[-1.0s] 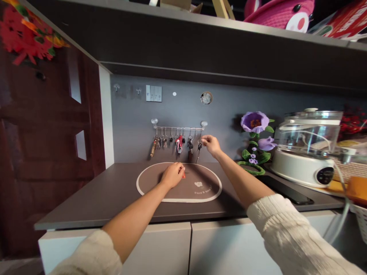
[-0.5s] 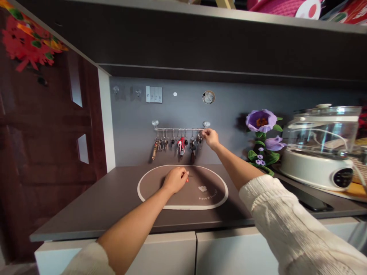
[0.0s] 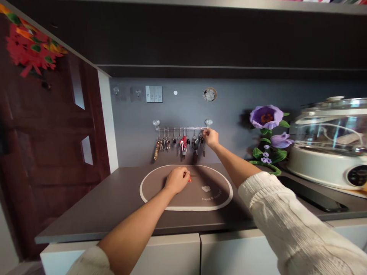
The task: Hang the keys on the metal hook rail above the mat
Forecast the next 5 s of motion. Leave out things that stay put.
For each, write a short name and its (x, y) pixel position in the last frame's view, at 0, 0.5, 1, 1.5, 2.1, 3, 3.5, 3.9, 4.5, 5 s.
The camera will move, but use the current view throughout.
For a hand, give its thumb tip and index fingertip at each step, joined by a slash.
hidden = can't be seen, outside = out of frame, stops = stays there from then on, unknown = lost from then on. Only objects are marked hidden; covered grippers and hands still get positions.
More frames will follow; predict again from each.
key with red-orange tag: (190, 180) (190, 180) (190, 180) (190, 180) (190, 180) (187, 175) (189, 173) (193, 167) (209, 143) (209, 140)
left hand: (188, 172)/(188, 178) (186, 172)/(187, 177) (184, 170)/(185, 174) (179, 167)/(179, 170) (178, 171)/(181, 173) (180, 169)/(182, 171) (183, 170)/(184, 172) (185, 172)/(188, 174) (186, 174)/(188, 176) (185, 174)/(187, 177)
right hand: (206, 135)/(202, 134) (205, 138)/(202, 137) (206, 137)/(203, 137) (194, 157)/(191, 158) (188, 173)/(185, 174) (187, 165)/(189, 168) (190, 163)/(192, 164) (194, 160)/(196, 161) (208, 138)/(209, 139) (209, 133)/(208, 134)

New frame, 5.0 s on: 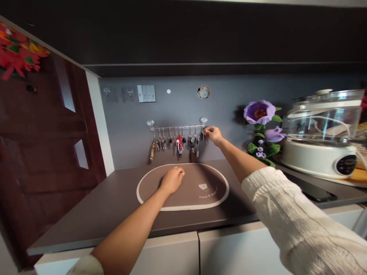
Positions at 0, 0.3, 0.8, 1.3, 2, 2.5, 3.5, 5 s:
black-headed key on ring: (197, 143) (197, 143) (197, 143) (197, 143) (197, 143) (197, 143) (195, 139) (197, 172)
key with red-orange tag: (205, 137) (204, 139) (202, 140) (202, 140) (202, 140) (202, 140) (199, 138) (185, 173)
keys with long wooden pendant: (153, 150) (153, 150) (153, 150) (153, 150) (153, 150) (153, 150) (164, 145) (165, 175)
small bunch of silver keys: (163, 144) (163, 144) (163, 144) (163, 144) (163, 144) (163, 144) (167, 144) (168, 173)
keys with dark brown fob: (192, 147) (192, 147) (192, 147) (192, 147) (192, 147) (192, 147) (189, 143) (190, 173)
silver keys on ring: (159, 144) (159, 144) (159, 144) (159, 144) (159, 144) (159, 144) (161, 141) (167, 174)
left hand: (182, 173)/(184, 175) (182, 173)/(184, 176) (182, 172)/(183, 174) (182, 166)/(172, 145) (176, 200)/(157, 164) (169, 176)/(155, 154) (169, 137)/(162, 139) (171, 182)/(171, 169)
right hand: (204, 131)/(204, 132) (204, 133)/(204, 134) (204, 138)/(205, 140) (198, 154)/(200, 145) (196, 188)/(207, 157) (196, 172)/(200, 152) (186, 138)/(197, 136) (177, 150)/(185, 142)

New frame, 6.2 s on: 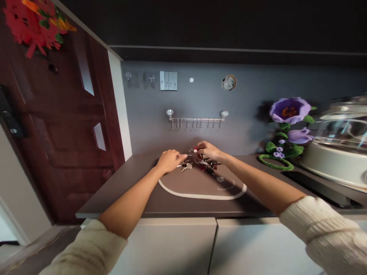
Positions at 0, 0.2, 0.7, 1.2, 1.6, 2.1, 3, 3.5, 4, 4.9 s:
keys with pink loop strap: (195, 154) (186, 167) (186, 167) (186, 167) (186, 167) (186, 167) (183, 165) (182, 160) (180, 157) (183, 162)
keys with red fob: (198, 151) (196, 163) stops
left hand: (186, 156)/(180, 161) (184, 155)/(178, 156) (175, 139)/(172, 161) (167, 152)/(166, 173) (181, 145)/(175, 157) (178, 155)/(179, 157) (180, 159)/(180, 162) (178, 153)/(179, 156) (174, 148)/(176, 151) (177, 147)/(177, 149)
right hand: (198, 151)/(197, 147) (205, 158)/(202, 155) (217, 140)/(220, 162) (223, 152)/(224, 174) (205, 143)/(204, 159) (191, 152)/(188, 150) (186, 159)/(184, 157) (185, 157)/(183, 158) (184, 153)/(183, 151) (183, 155)/(182, 157)

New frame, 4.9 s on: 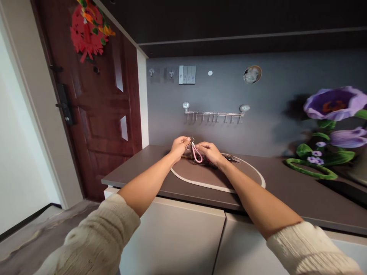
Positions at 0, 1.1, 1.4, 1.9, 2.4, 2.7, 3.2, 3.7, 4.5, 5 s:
keys with pink loop strap: (196, 152) (197, 143) (195, 133) (189, 128) (189, 131) stops
left hand: (191, 138)/(191, 141) (186, 138)/(187, 143) (176, 138)/(180, 142) (175, 139)/(178, 142) (175, 138)/(178, 141) (175, 138)/(178, 141) (181, 140)/(182, 143) (193, 153)/(193, 153) (193, 158)/(193, 156) (189, 152)/(191, 151)
right hand: (196, 147)/(195, 149) (198, 136)/(199, 138) (196, 123)/(197, 126) (191, 117)/(189, 121) (189, 120)/(187, 123) (191, 122)/(189, 125) (195, 128)/(194, 127) (203, 147)/(201, 145) (201, 152)/(198, 150) (201, 151)/(199, 150)

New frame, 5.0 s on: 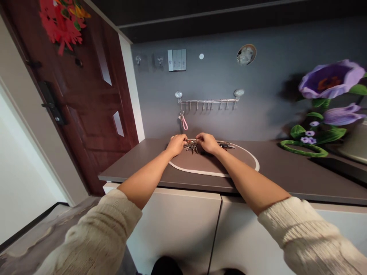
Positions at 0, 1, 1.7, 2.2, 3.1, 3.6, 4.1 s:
keys with long wooden pendant: (192, 145) (192, 137) (195, 138) (193, 143) (191, 130) (186, 120) (186, 120)
left hand: (186, 142)/(188, 141) (184, 137)/(186, 136) (193, 137)/(192, 139) (191, 134)/(191, 137) (179, 129)/(181, 134) (177, 132)/(179, 136) (177, 132)/(179, 136)
right hand: (198, 140)/(195, 139) (196, 132)/(198, 135) (198, 128)/(198, 131) (193, 133)/(195, 135) (193, 120)/(196, 122) (190, 109)/(190, 110) (187, 108)/(187, 111)

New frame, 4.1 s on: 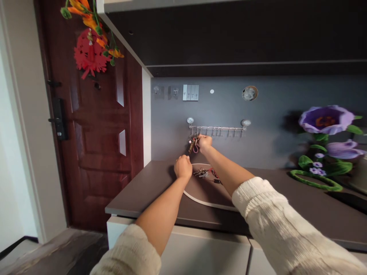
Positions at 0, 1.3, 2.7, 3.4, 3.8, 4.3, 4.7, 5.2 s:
small bunch of silver keys: (201, 173) (201, 173) (201, 173) (201, 168) (204, 162) (205, 162) (206, 163) (209, 163)
left hand: (187, 157)/(189, 160) (196, 167)/(197, 168) (196, 174)/(195, 177) (196, 168)/(195, 171) (200, 164)/(199, 166) (202, 164)/(202, 166) (204, 165)/(203, 167) (203, 166)/(205, 168)
right hand: (196, 133)/(196, 136) (209, 157)/(209, 156) (208, 167)/(205, 167) (206, 170)/(204, 167) (206, 164)/(206, 160) (209, 160)/(207, 160) (212, 158)/(208, 159) (212, 157)/(210, 159)

